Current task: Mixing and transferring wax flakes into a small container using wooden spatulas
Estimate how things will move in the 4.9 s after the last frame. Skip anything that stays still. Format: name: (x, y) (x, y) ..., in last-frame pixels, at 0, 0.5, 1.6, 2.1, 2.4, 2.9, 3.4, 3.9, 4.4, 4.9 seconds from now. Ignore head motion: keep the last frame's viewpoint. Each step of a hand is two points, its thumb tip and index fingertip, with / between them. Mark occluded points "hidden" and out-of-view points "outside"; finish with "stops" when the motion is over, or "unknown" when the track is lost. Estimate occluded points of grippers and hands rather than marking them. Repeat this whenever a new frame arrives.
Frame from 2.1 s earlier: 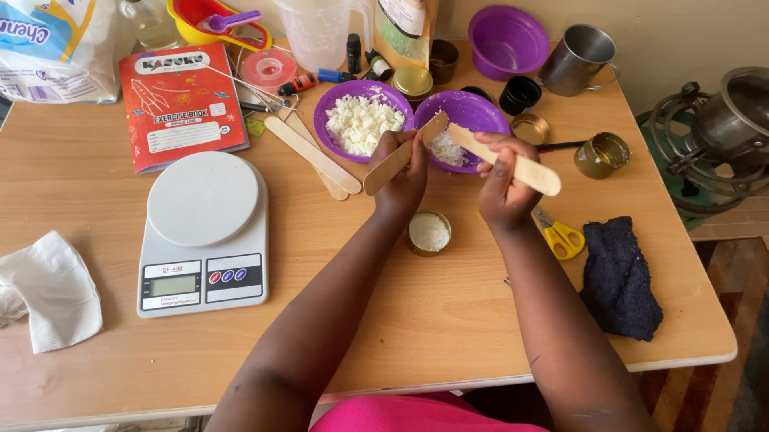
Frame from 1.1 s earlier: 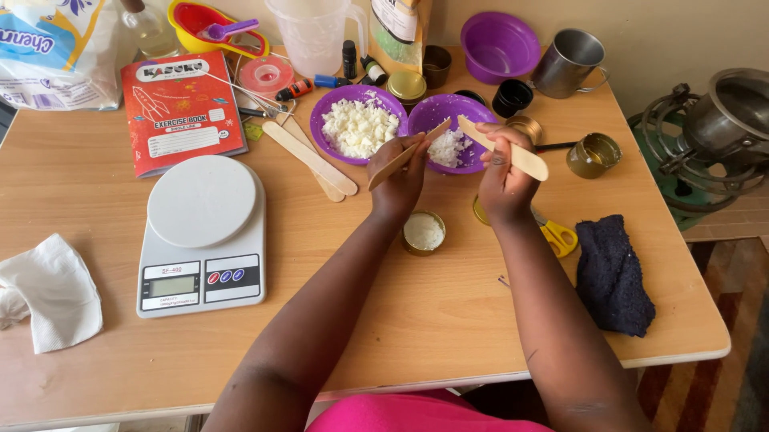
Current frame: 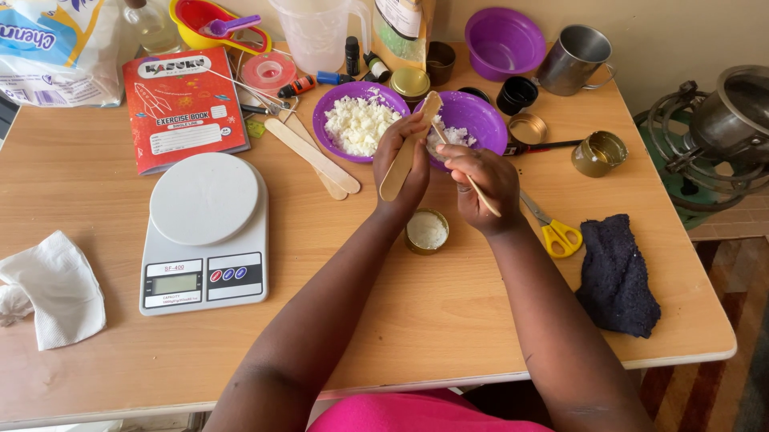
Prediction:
wide wooden spatula: (410, 146) (415, 148) (412, 148) (407, 148) (403, 144) (401, 142) (400, 140) (396, 138) (419, 146) (425, 152)
wide wooden spatula: (466, 172) (487, 155) (507, 145) (499, 147) (473, 166) (486, 154) (478, 159) (478, 164) (519, 144) (514, 132)
left hand: (420, 135)/(423, 128) (424, 141)/(434, 136) (422, 139)/(434, 137) (417, 138)/(425, 137) (411, 134)/(416, 135) (410, 135)/(412, 134) (407, 135)/(410, 133) (401, 132)/(403, 129) (425, 136)/(439, 136) (433, 144)/(447, 155)
right hand: (455, 172)/(447, 167) (481, 146)/(468, 146) (512, 140)/(498, 139) (501, 141)/(487, 138) (467, 165)/(459, 162) (487, 158)/(476, 154) (474, 163)/(467, 161) (474, 169)/(465, 166) (526, 142)/(512, 136) (514, 130)/(505, 120)

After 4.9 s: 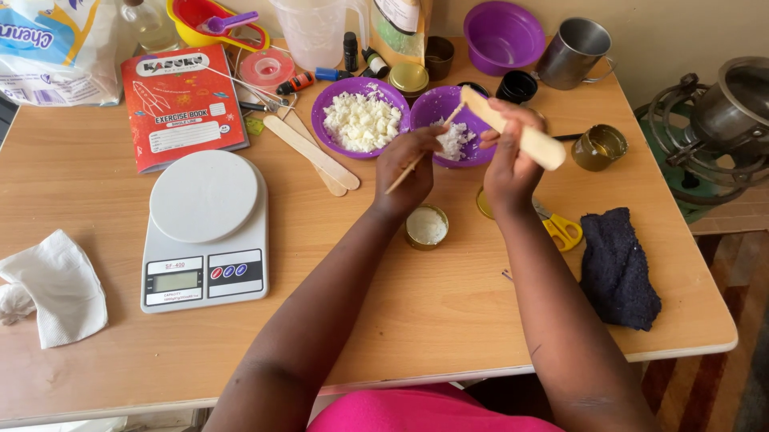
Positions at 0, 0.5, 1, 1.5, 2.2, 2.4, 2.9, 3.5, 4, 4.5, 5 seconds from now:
wide wooden spatula: (424, 149) (394, 134) (365, 171) (488, 117) (481, 151) (481, 161) (475, 166) (491, 179) (490, 171) (490, 162) (490, 161)
small gold tin of white wax: (427, 227) (427, 227) (427, 227) (427, 227) (428, 213) stops
left hand: (432, 141)/(446, 151) (405, 125)/(400, 122) (379, 159)/(367, 155) (442, 258)/(412, 161) (439, 247)/(424, 171) (437, 243)/(431, 189) (444, 240)/(435, 191) (443, 237)/(430, 192) (442, 238)/(432, 193) stops
right hand: (513, 126)/(504, 115) (540, 106)/(559, 118) (482, 142)/(499, 121) (480, 140)/(497, 125) (507, 110)/(498, 116) (491, 124)/(473, 121) (483, 121)/(460, 162) (491, 143)/(473, 189) (494, 136)/(471, 178) (493, 125)/(472, 167) (492, 124)/(476, 168)

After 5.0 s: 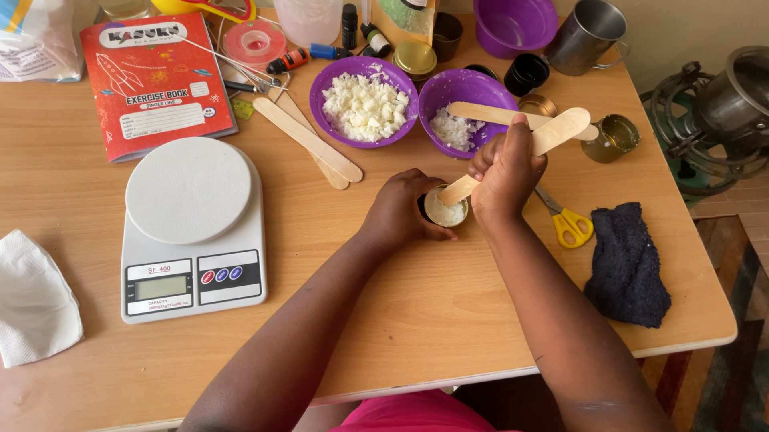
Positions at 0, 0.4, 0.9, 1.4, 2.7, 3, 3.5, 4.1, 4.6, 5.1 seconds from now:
wide wooden spatula: (514, 156) (508, 159) (509, 159) (508, 155) (515, 162) (512, 160) (510, 155) (497, 149) (508, 152) (502, 155)
right hand: (519, 116)/(498, 163) (514, 118)/(499, 159) (512, 117)/(497, 164) (506, 114)/(490, 161) (521, 124)/(491, 165) (519, 120)/(490, 164) (516, 113)/(496, 159) (501, 116)/(494, 160) (502, 115)/(497, 168) (492, 115)/(476, 163)

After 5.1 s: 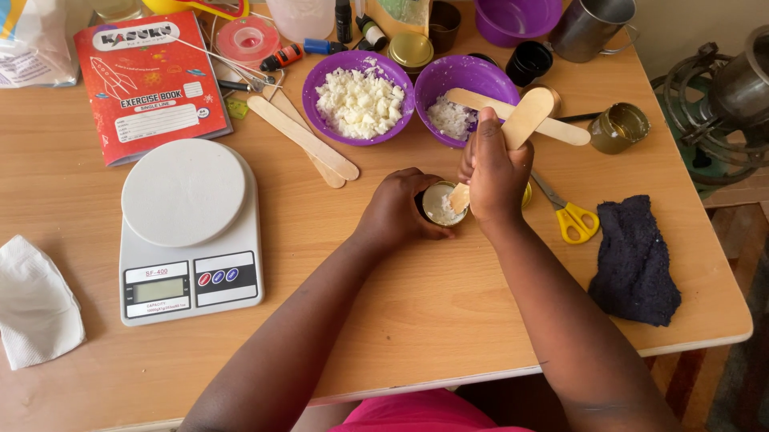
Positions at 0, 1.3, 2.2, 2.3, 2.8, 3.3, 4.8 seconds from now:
wide wooden spatula: (501, 151) (519, 156) (512, 149) (512, 151) (512, 144) (500, 149) (516, 161)
right hand: (489, 109)/(474, 160) (525, 113)/(501, 155) (515, 107)/(490, 145) (517, 108)/(494, 149) (507, 95)/(490, 148) (498, 104)/(478, 149) (519, 124)/(490, 167)

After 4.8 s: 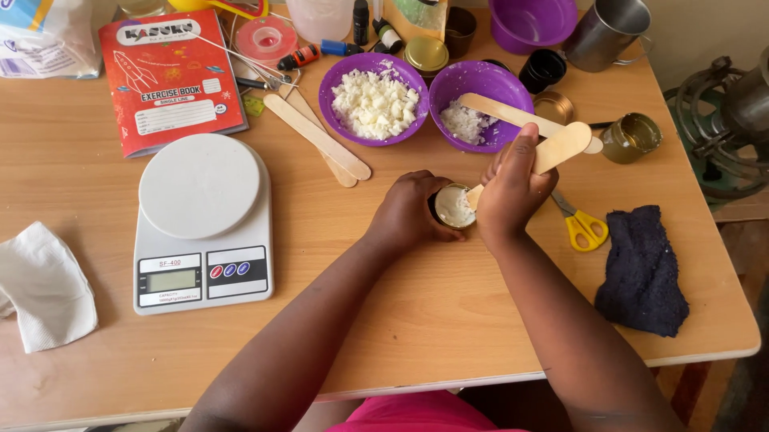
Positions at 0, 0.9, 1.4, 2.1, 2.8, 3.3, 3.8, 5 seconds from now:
wide wooden spatula: (529, 166) (517, 156) (511, 157) (526, 166) (513, 177) (514, 182) (527, 160) (491, 156)
right hand: (532, 129)/(502, 171) (517, 117)/(497, 166) (497, 126)/(495, 176) (524, 127)/(494, 162) (479, 166)/(488, 202) (478, 180)/(491, 211) (526, 120)/(503, 166) (471, 130)/(479, 175)

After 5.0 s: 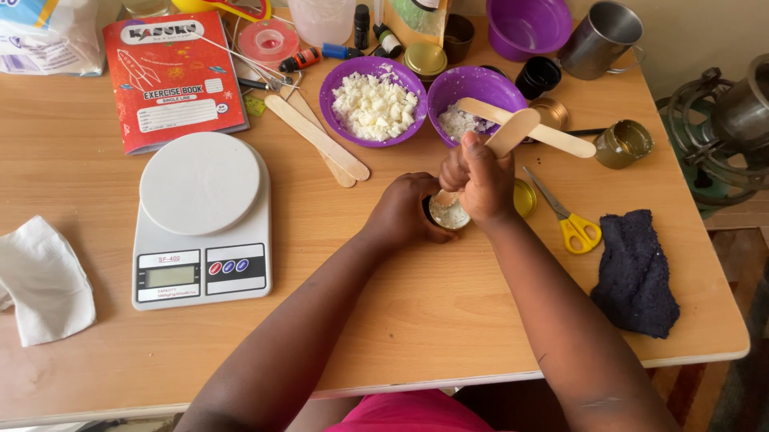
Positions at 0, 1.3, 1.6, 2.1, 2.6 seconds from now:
wide wooden spatula: (488, 157) (496, 158) (515, 159) (496, 185) (509, 166)
left hand: (453, 236)/(447, 194) (448, 238)/(452, 191) (458, 249)/(445, 176) stops
right hand: (468, 132)/(476, 176) (479, 137)/(488, 177) (503, 129)/(502, 173) (454, 181)/(466, 212) (482, 146)/(493, 187)

